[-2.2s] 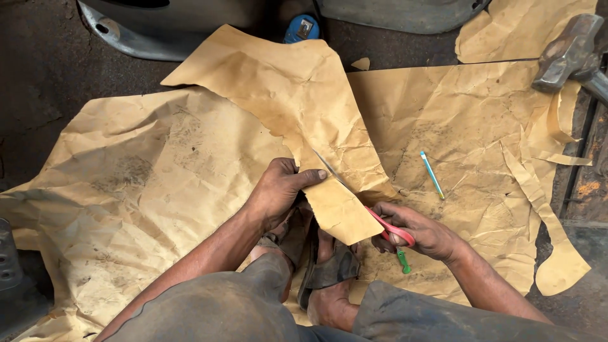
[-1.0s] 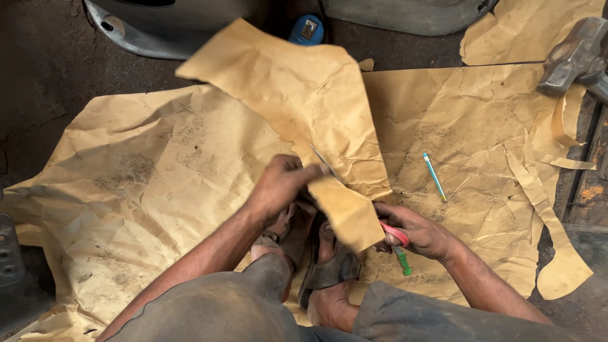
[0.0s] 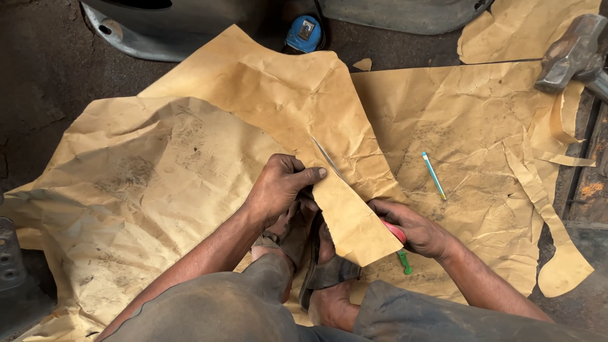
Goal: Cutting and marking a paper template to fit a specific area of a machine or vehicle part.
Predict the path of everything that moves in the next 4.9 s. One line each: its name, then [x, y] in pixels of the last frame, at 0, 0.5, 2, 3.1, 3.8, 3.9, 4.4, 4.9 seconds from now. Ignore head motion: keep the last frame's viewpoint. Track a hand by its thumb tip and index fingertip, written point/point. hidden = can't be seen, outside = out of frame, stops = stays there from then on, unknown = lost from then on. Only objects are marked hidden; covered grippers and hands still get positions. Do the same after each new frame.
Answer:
brown paper template: [295, 109] [300, 112] [308, 116] [311, 119] [310, 116] [309, 116] [300, 159] [303, 149]
red-handled scissors: [382, 222] [390, 225] [357, 199] [360, 201] [358, 199] [358, 199] [349, 223] [352, 214]
left hand: [324, 171]/[320, 187] [313, 158]/[310, 178] [329, 168]/[325, 194] [317, 154]/[321, 162] [321, 158]/[323, 163] [321, 157]/[323, 162] [302, 191]/[306, 196] [302, 185]/[305, 200]
right hand: [384, 231]/[354, 214] [389, 225]/[357, 208] [381, 232]/[358, 217] [390, 232]/[364, 222] [373, 236]/[364, 205] [372, 236]/[364, 206] [367, 254]/[360, 231] [376, 248]/[365, 227]

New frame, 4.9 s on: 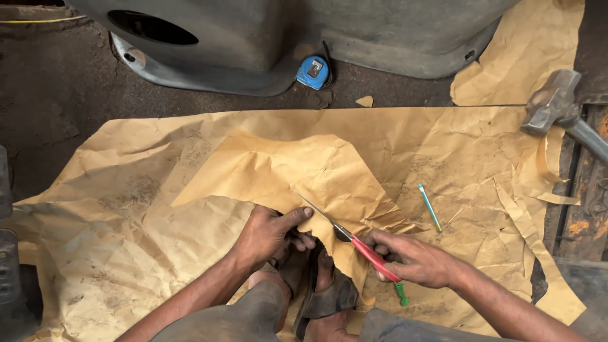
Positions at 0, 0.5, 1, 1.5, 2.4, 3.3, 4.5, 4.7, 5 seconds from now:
brown paper template: [309, 176] [312, 168] [311, 161] [310, 152] [311, 145] [329, 145] [246, 128] [247, 124] [240, 119]
red-handled scissors: [353, 239] [357, 232] [359, 228] [359, 223] [357, 213] hidden [319, 191] stops
left hand: [307, 210]/[309, 225] [312, 202]/[317, 209] [314, 197]/[317, 209] [319, 196]/[321, 201] [326, 200]/[325, 203] [430, 178]/[439, 180] [234, 183]/[237, 174] [235, 182]/[240, 173] [240, 180]/[249, 175]
right hand: [377, 275]/[366, 253] [382, 268]/[371, 249] [381, 266]/[371, 246] [383, 257]/[376, 244] [390, 250]/[371, 232] [329, 222]/[308, 194] [367, 233]/[340, 204] [366, 230]/[339, 205] [362, 228]/[341, 209]

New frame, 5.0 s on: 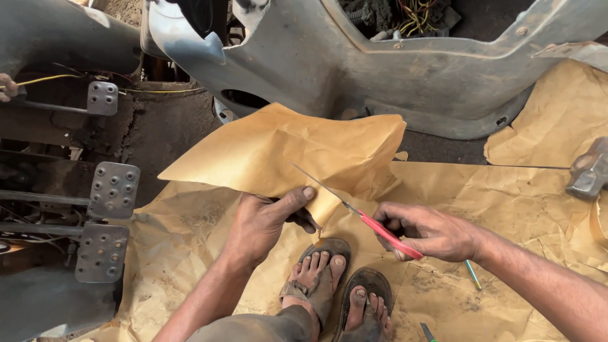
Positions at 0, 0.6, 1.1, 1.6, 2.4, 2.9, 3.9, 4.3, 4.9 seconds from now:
brown paper template: [313, 152] [329, 152] [326, 152] [328, 158] [337, 157] [347, 156] [365, 150] [366, 143] [351, 120]
red-handled scissors: [362, 216] [364, 214] [362, 213] [359, 211] [356, 203] [354, 199] [345, 193] [341, 189] [318, 191]
tapered brown paper scrap: hidden hidden hidden hidden hidden hidden [275, 179] [271, 181] [264, 208]
left hand: [307, 191]/[312, 192] [298, 180]/[306, 189] [306, 180]/[310, 175] [308, 184]/[313, 179] [322, 192]/[327, 192] [330, 201]/[335, 199] [307, 180]/[312, 176] [310, 186]/[313, 181] [290, 209]/[293, 202]
right hand: [395, 252]/[379, 238] [395, 250]/[379, 236] [391, 251]/[373, 236] [390, 248]/[374, 236] [384, 244]/[370, 229] [384, 244]/[364, 223] [373, 239]/[357, 218] [367, 233]/[349, 214] [344, 231]/[334, 218]

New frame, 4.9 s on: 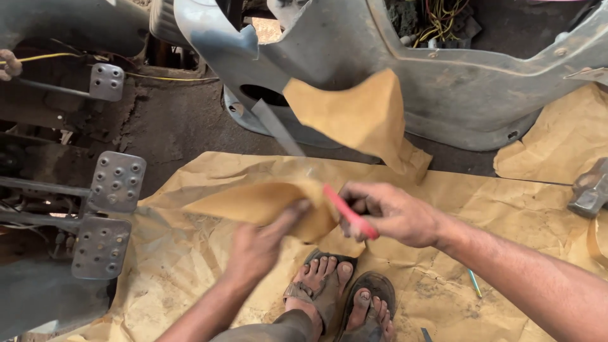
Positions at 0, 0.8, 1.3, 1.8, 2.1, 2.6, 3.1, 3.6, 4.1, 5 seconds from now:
brown paper template: [361, 119] [361, 119] [389, 165] [420, 169] [406, 172] [424, 157] [448, 140] [449, 134] [435, 141] [414, 151]
red-handled scissors: [327, 190] [440, 309] [442, 301] stops
blue tape measure: [370, 126] [370, 126] [370, 126] [399, 138] [329, 174] [245, 218] stops
tapered brown paper scrap: [266, 204] [297, 252] stops
left hand: [294, 207]/[296, 200] [280, 201]/[265, 182] [354, 221]/[355, 177] [384, 165]/[383, 135] [304, 216]/[292, 187] [352, 166]/[341, 157] [403, 179]/[413, 152] [409, 184]/[420, 160] [401, 183]/[407, 155] [336, 201]/[345, 184]
right hand: [351, 231]/[338, 218] [454, 335]/[459, 324] [418, 192]/[435, 183] [439, 215]/[440, 206] [449, 210]/[449, 202] [485, 189]/[487, 178] [489, 178]/[505, 162] [478, 190]/[483, 180] [479, 197]/[465, 174] [473, 194]/[463, 172]

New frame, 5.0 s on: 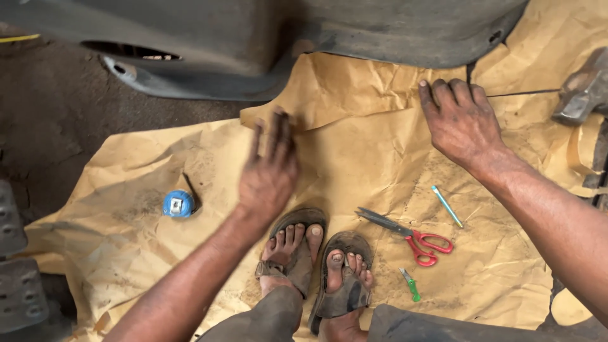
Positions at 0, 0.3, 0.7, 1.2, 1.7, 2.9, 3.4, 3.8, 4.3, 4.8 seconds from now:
brown paper template: [351, 90] [346, 88] [348, 85] [356, 88] [355, 84] [369, 86] [363, 84] [359, 85] [353, 84] [353, 85]
left hand: [276, 158]/[283, 134] [349, 157]/[347, 107] [347, 155]/[335, 99] [336, 135]/[329, 86] [328, 134]/[336, 92] [318, 117]/[353, 101] [313, 125]/[336, 90] [312, 127]/[324, 90] [312, 126]/[322, 91] [306, 126]/[318, 91]
right hand: [439, 112]/[425, 85] [431, 114]/[415, 84] [429, 120]/[412, 89] [430, 130]/[437, 87] [424, 133]/[415, 97] [451, 91]/[480, 67] [453, 84]/[478, 62] [454, 87]/[478, 65] [423, 91]/[439, 70] [403, 123]/[391, 97]

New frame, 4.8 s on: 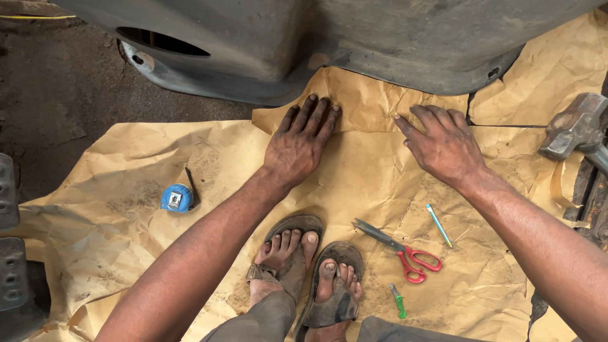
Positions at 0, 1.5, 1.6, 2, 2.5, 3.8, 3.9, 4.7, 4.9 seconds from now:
brown paper template: [366, 105] [355, 118] [354, 115] [355, 112] [356, 108] [356, 106] [355, 106] [353, 113] [327, 138]
right hand: [407, 146]/[399, 120] [408, 155]/[395, 127] [410, 156]/[394, 125] [407, 159]/[390, 126] [411, 161]/[393, 127] [405, 163]/[391, 127] [411, 164]/[396, 129] [405, 278]/[415, 264] [408, 277]/[414, 259]

